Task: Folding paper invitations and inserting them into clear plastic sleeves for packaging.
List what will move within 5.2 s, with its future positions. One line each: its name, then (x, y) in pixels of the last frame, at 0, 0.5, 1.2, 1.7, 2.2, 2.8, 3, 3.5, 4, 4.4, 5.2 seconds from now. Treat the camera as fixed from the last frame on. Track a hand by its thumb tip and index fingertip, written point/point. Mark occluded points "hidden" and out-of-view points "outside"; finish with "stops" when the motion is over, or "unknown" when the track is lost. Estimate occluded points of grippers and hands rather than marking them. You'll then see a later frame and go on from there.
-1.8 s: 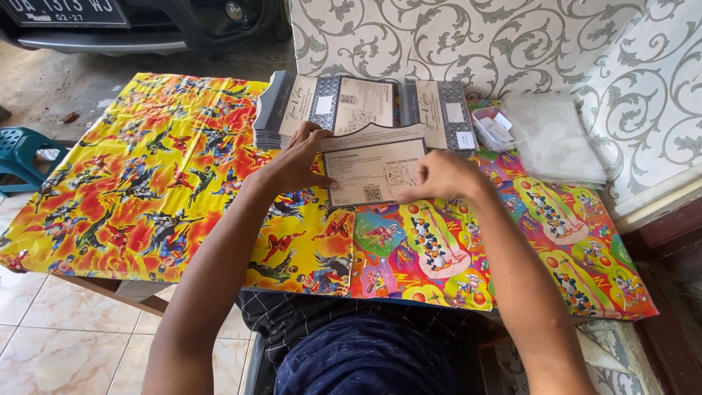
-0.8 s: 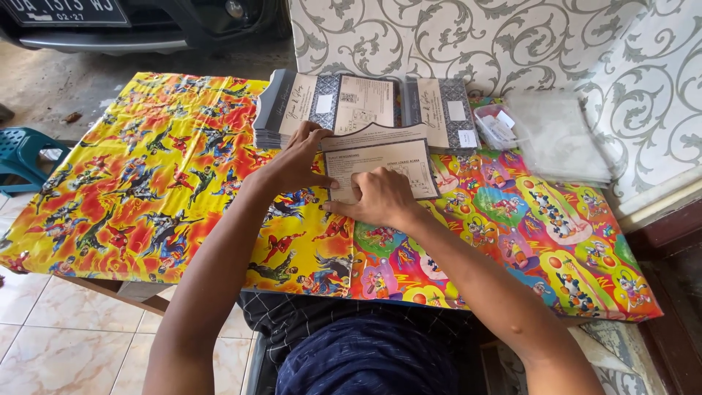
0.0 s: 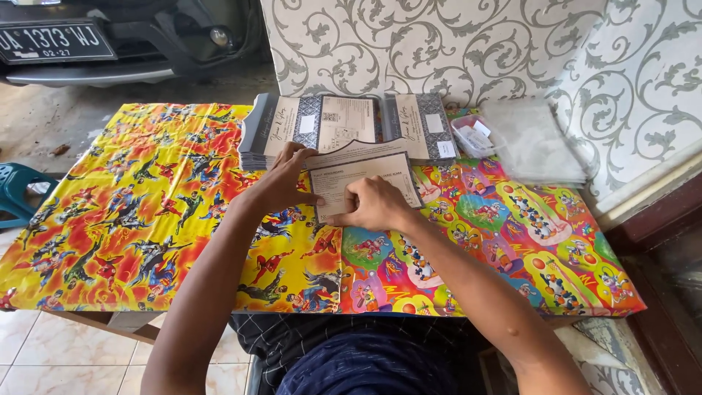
right hand: (327, 224)/(352, 217) (354, 217)/(378, 207) (429, 202)/(439, 188) (326, 216)/(352, 215) (317, 223)/(348, 220) (315, 222)/(348, 219) (315, 224)/(348, 220) (315, 223)/(348, 221) (378, 216)/(397, 204) (425, 205)/(436, 194) (427, 205)/(435, 192)

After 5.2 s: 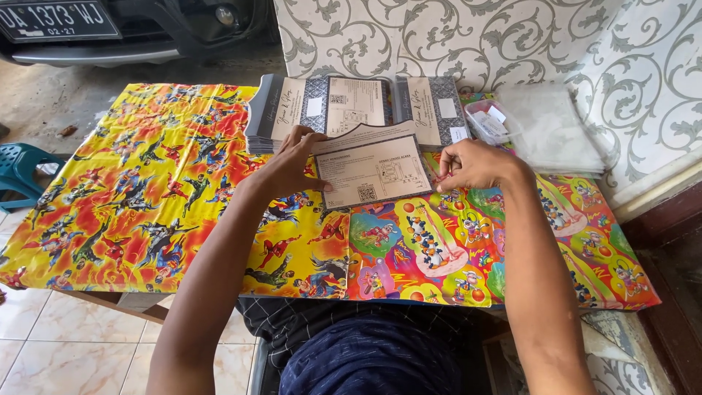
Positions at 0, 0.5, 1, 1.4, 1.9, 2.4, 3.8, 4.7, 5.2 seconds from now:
beige and gray paper invitation: (371, 169) (370, 174) (370, 176) (371, 175) (369, 176) (371, 182) (379, 195) stops
left hand: (331, 187)/(327, 140) (331, 189)/(328, 146) (331, 190)/(327, 151) (329, 189)/(328, 153) (329, 188)/(328, 155) (330, 192)/(329, 163) (325, 186)/(318, 179) stops
right hand: (438, 192)/(447, 178) (333, 208)/(364, 202) (322, 209)/(360, 206) (318, 211)/(360, 207) (367, 210)/(395, 199) (426, 187)/(432, 176) (320, 176)/(342, 182) (407, 155)/(423, 161) (416, 158)/(422, 159)

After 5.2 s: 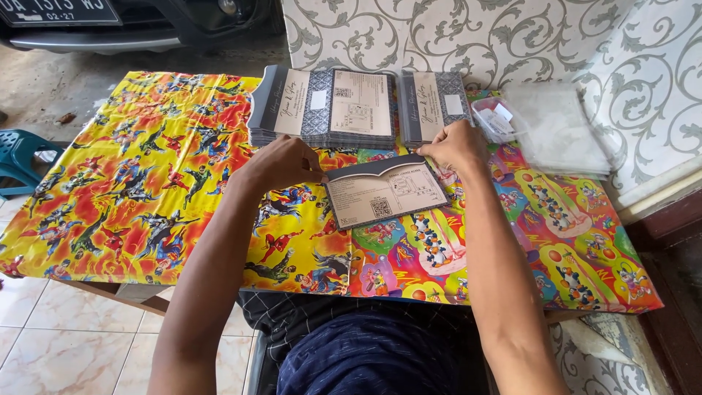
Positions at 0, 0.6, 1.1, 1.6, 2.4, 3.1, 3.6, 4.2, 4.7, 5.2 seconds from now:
right hand: (422, 155)/(428, 157) (429, 154)/(435, 155) (382, 167)/(390, 171) (334, 166)/(357, 177) (381, 156)/(404, 164) (432, 153)/(444, 157) (379, 151)/(395, 161) (338, 168)/(357, 180) (400, 148)/(431, 162) (432, 151)/(454, 154)

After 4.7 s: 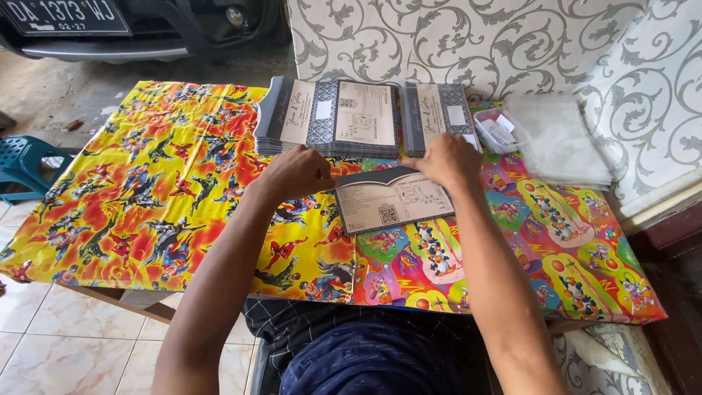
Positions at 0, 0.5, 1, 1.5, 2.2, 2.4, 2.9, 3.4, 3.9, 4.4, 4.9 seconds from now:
left hand: (339, 186)/(331, 183) (339, 186)/(330, 182) (340, 187)/(330, 183) (340, 187)/(332, 183) (338, 186)/(331, 182) (339, 186)/(331, 182) (336, 189)/(333, 183) (341, 186)/(333, 182) (339, 184)/(332, 183) (349, 182)/(341, 170) (349, 184)/(347, 175)
right hand: (404, 157)/(434, 171) (435, 160)/(457, 163) (350, 172)/(375, 183) (342, 170)/(370, 185) (429, 160)/(453, 164) (439, 157)/(456, 163) (341, 176)/(364, 190) (340, 173)/(365, 188) (424, 163)/(448, 172) (426, 166)/(436, 163) (408, 189)/(416, 175)

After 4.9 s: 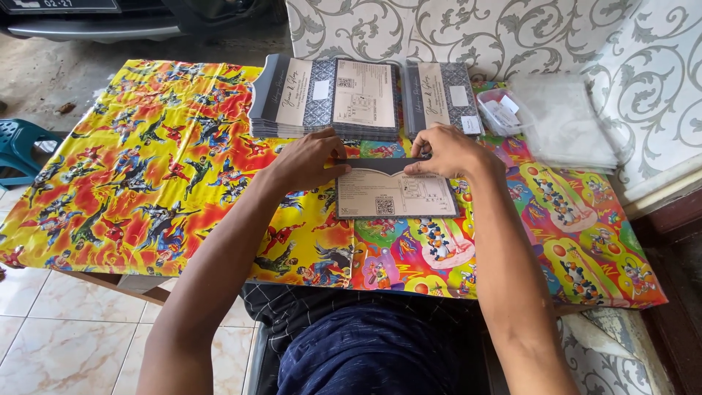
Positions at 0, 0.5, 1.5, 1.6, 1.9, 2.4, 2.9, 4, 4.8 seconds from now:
beige and gray paper invitation: (394, 188) (379, 146) (363, 158) (364, 164) stops
left hand: (346, 168)/(344, 158) (325, 121)/(332, 98) (323, 182)/(323, 174) (330, 201)/(332, 179) (332, 192)/(336, 170) (321, 183)/(324, 151) (319, 184)/(323, 154) (320, 182)/(324, 155) (321, 185)/(327, 158)
right hand: (406, 172)/(415, 159) (397, 125)/(406, 117) (393, 173)/(392, 171) (396, 194)/(394, 183) (393, 197)/(397, 186) (313, 194)/(350, 189) (305, 190)/(349, 189) stops

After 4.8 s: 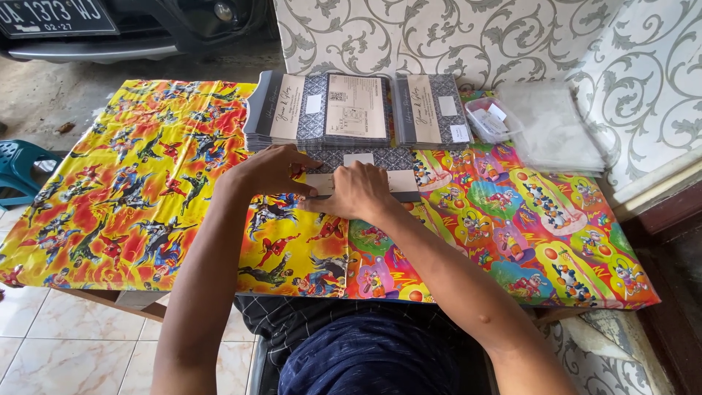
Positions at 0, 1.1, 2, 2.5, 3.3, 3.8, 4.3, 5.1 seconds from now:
beige and gray paper invitation: (360, 176) (360, 176) (365, 186) stops
left hand: (316, 196)/(322, 169) (316, 195)/(320, 167) (310, 185)/(310, 169) (315, 196)/(312, 175) (319, 201)/(310, 177) (319, 200)/(308, 177) (320, 201)/(308, 177) (331, 188)/(311, 167)
right hand: (299, 203)/(343, 196) (407, 204)/(413, 192) (344, 168)/(356, 172) (318, 160)/(336, 174) (302, 154)/(340, 168) (313, 154)/(344, 168) (369, 153)/(394, 157) (395, 166)/(421, 168)

